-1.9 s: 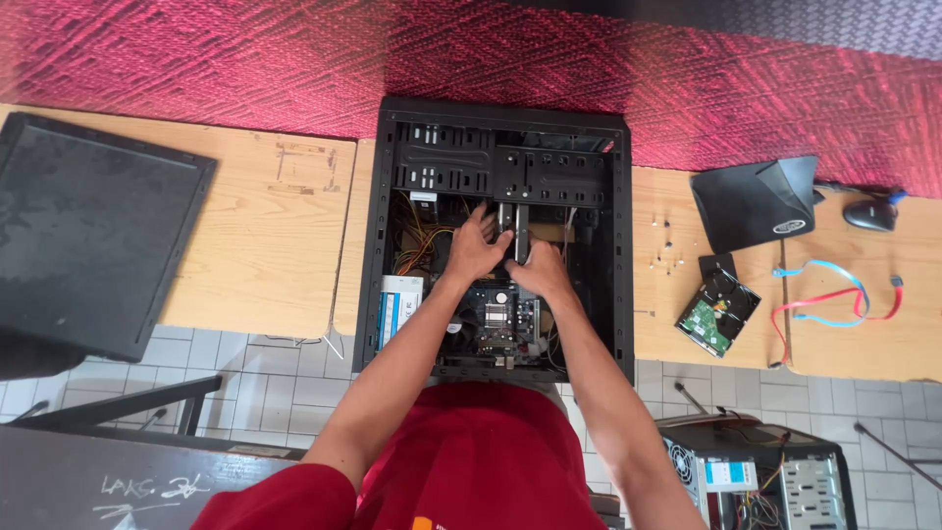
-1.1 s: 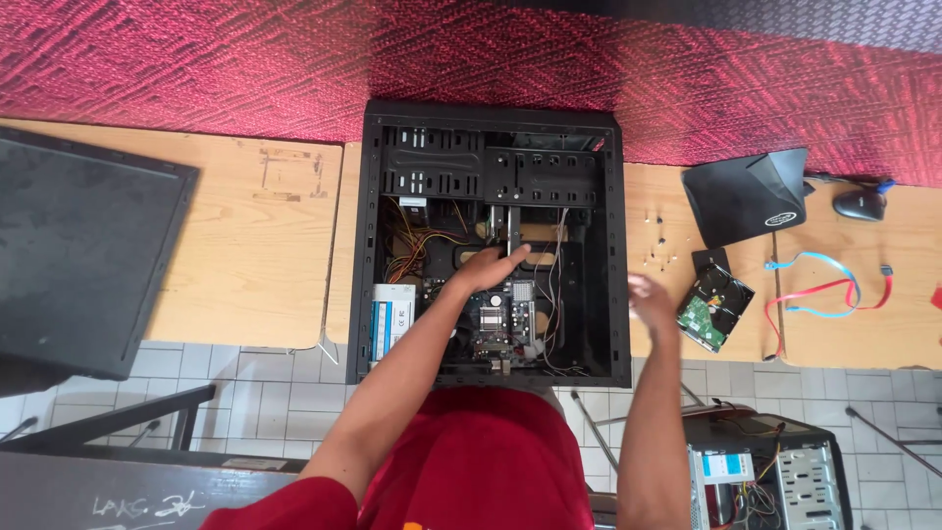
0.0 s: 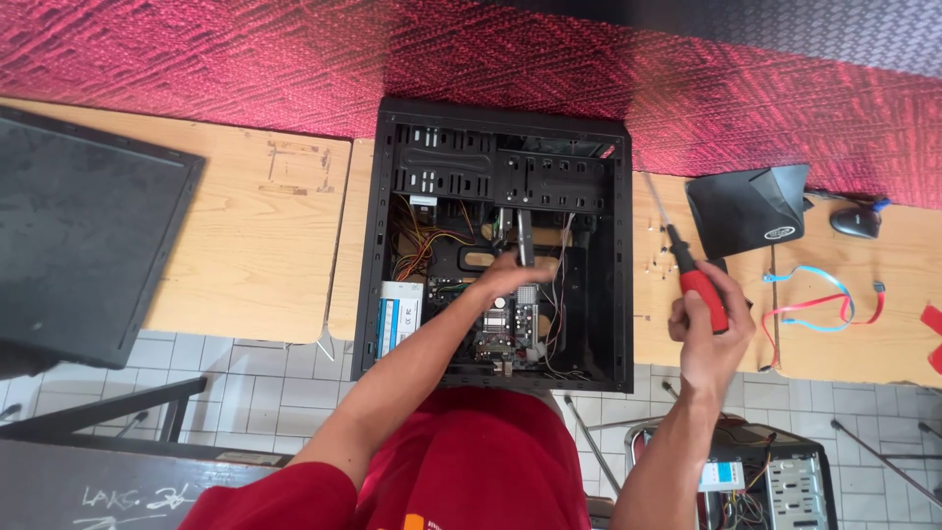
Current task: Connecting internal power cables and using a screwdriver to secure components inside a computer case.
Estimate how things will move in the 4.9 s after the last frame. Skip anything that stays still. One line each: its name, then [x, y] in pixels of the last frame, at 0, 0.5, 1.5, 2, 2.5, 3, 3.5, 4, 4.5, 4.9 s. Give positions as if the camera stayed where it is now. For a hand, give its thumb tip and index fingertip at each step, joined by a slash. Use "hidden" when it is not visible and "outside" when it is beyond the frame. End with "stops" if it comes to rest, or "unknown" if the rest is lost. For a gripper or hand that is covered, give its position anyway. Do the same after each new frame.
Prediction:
red-handled screwdriver: [683, 258] [604, 253] [599, 247] [562, 140] [564, 120] [560, 119] [568, 122] [563, 123] [587, 155] [646, 189]
left hand: [552, 275]/[527, 262] [527, 287]/[522, 271] [531, 283]/[524, 266] [539, 262]/[528, 247] [539, 261]/[522, 243] [538, 261]/[519, 246] [537, 261]/[513, 247] [536, 262]/[523, 248] [540, 266]/[518, 249] [534, 264]/[511, 249]
right hand: [691, 296]/[697, 262] [627, 288]/[622, 260] [624, 269]/[614, 246] [545, 107]/[572, 114] [558, 131]/[557, 102] [542, 114]/[571, 115] [577, 108]/[570, 118] [595, 126]/[563, 130] [623, 145]/[610, 130] [691, 216]/[665, 189]

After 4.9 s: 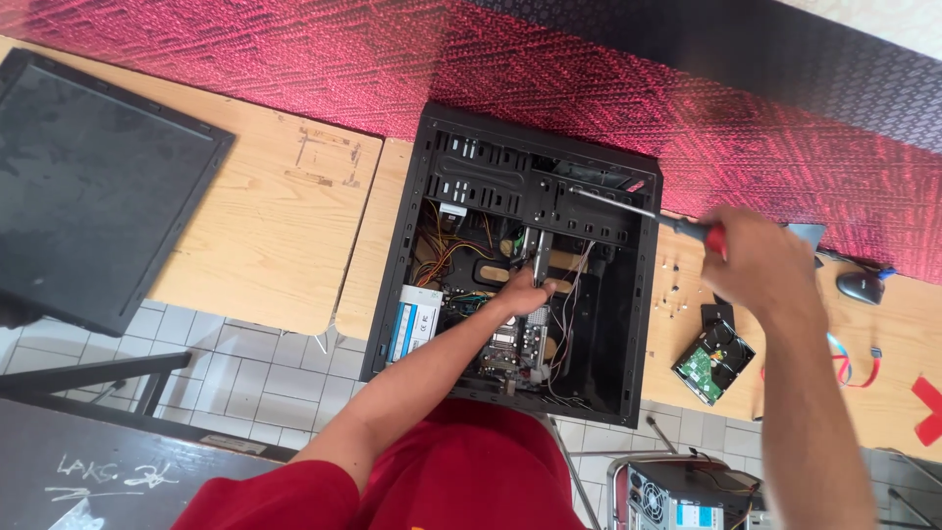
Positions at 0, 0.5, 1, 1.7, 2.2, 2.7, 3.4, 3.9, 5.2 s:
red-handled screwdriver: [683, 227] [693, 325] [665, 393] [629, 425] [688, 414] [689, 402] [706, 313] [719, 300] [490, 144]
small metal screw: [574, 190] [682, 221] [679, 301] [612, 335] hidden hidden hidden hidden hidden
left hand: [554, 283]/[531, 264] [548, 287]/[546, 291] [544, 284]/[522, 273] [616, 326]/[626, 320] [637, 387]/[644, 379] [627, 376]/[659, 375] [588, 302]/[592, 269] [520, 266]/[517, 254] [472, 169]/[481, 135]
right hand: [726, 261]/[701, 230] [677, 352]/[689, 337] [662, 404]/[656, 401] [630, 447]/[619, 442] [642, 410]/[650, 424] [647, 385]/[662, 408] [667, 305]/[679, 316] [690, 283]/[687, 302] [518, 276]/[550, 248]

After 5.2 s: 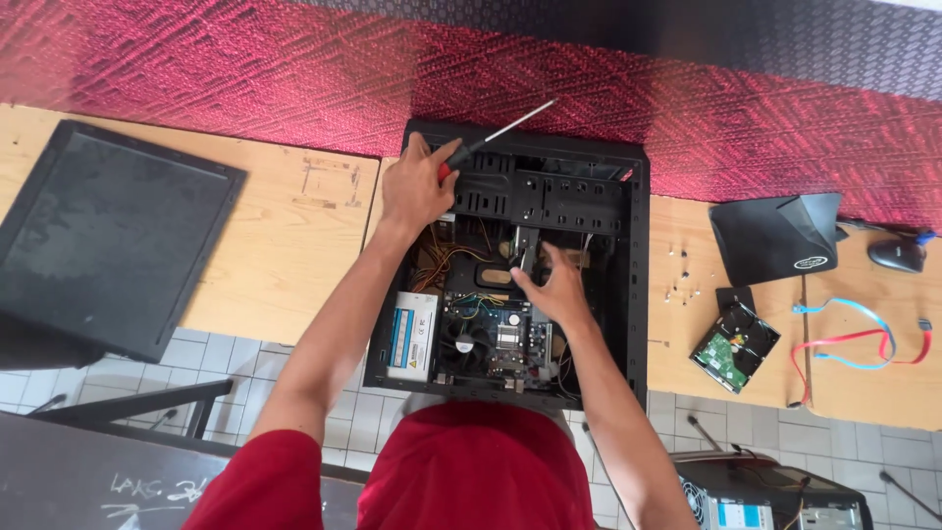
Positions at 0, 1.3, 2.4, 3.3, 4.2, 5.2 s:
black and silver hard drive: [530, 253] [541, 258] [556, 263] [541, 259] [528, 252] [533, 253]
left hand: [455, 178]/[459, 145] [463, 185]/[461, 162] [466, 187]/[459, 167] [464, 184]/[458, 167] [465, 184]/[457, 167] [532, 293]/[511, 269]
right hand: [512, 276]/[544, 247] [522, 283]/[538, 270] [567, 288]/[564, 266] [537, 281]/[545, 257] [511, 277]/[534, 241] [525, 248]/[543, 230]

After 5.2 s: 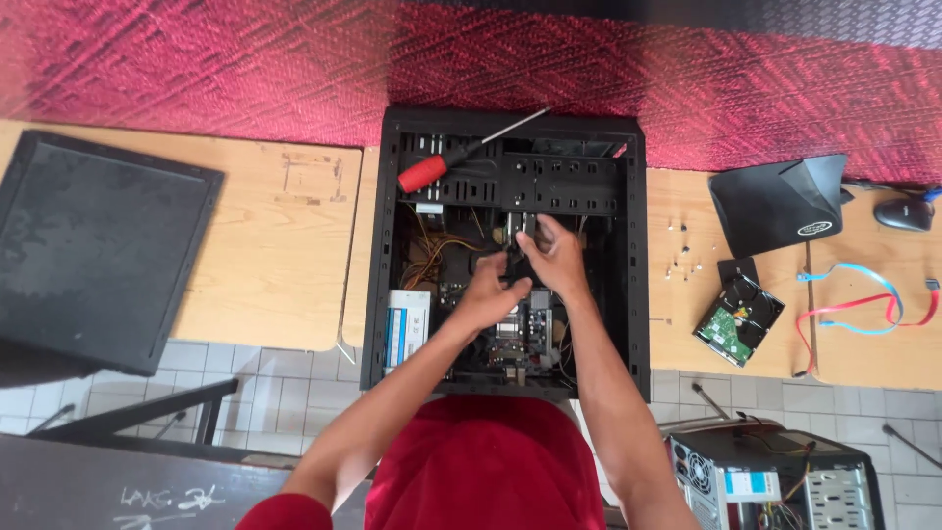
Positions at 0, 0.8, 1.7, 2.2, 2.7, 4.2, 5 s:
left hand: [528, 283]/[505, 258] [535, 258]/[491, 258] [535, 252]/[495, 256] [529, 232]/[499, 251] [529, 230]/[493, 248] [533, 229]/[498, 249] [523, 225]/[504, 239]
right hand: [518, 236]/[537, 215] [522, 231]/[536, 214] [523, 224]/[536, 212] [528, 221]/[537, 213] [535, 220]/[536, 213] [704, 249]/[687, 245] [451, 188]/[428, 164]

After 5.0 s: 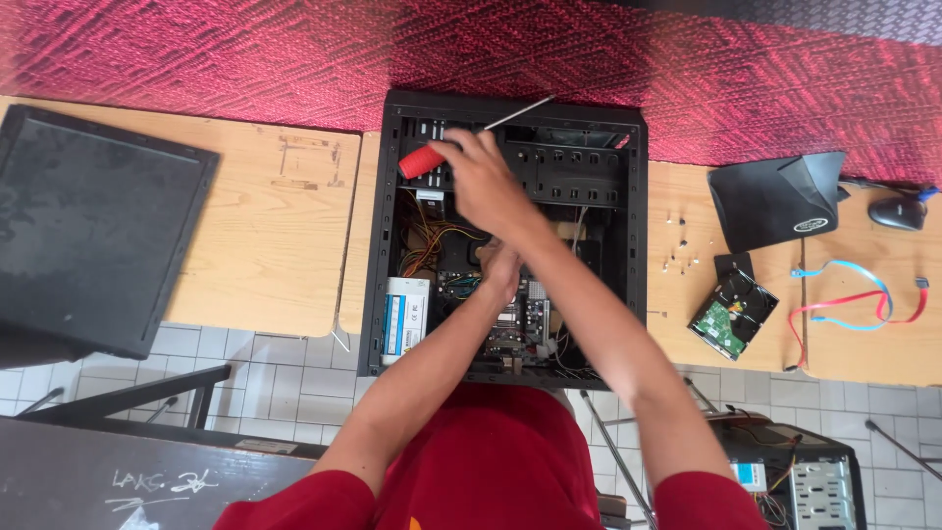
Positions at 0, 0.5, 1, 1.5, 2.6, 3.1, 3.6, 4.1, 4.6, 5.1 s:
red-handled screwdriver: [464, 138] [484, 155] [765, 295] [699, 284] [702, 283] [714, 214] [576, 185] [572, 183] [566, 173] [564, 173]
right hand: [453, 175]/[431, 150] [454, 165]/[468, 156] [769, 263]/[743, 256] [684, 278]/[683, 271] [678, 269]/[681, 274] [663, 205]/[676, 192] [544, 189]/[547, 179] [545, 195]/[542, 184] [549, 188]/[543, 183] [546, 187]/[542, 180]

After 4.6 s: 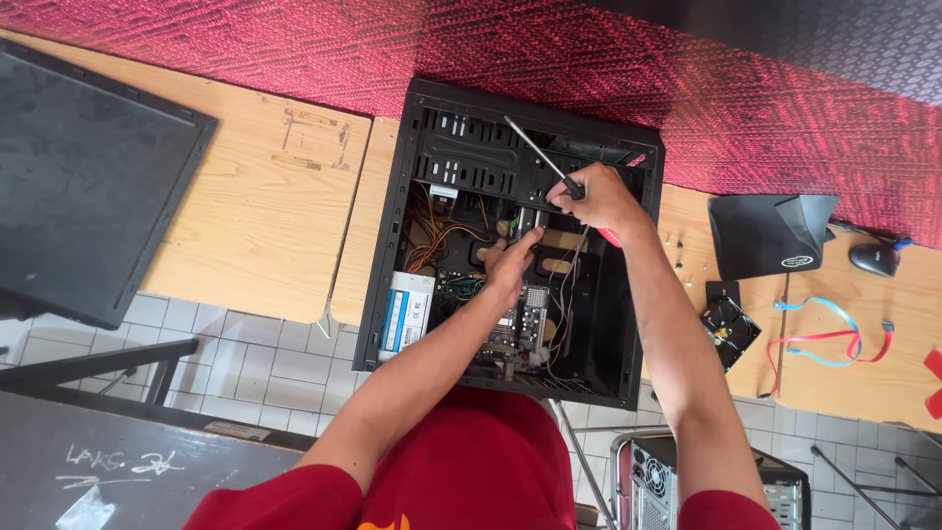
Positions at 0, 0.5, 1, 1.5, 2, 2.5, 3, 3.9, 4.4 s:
red-handled screwdriver: [573, 187] [569, 186] [565, 186] [568, 180] [568, 181] [582, 198] [647, 221] [631, 226] [631, 228]
right hand: [558, 202]/[552, 196] [554, 200]/[551, 193] [550, 199]/[550, 196] [554, 200]/[555, 191] [549, 205]/[556, 195] [572, 224]/[566, 194] [652, 233]/[645, 216] [640, 241]/[634, 222] [638, 241]/[634, 223]

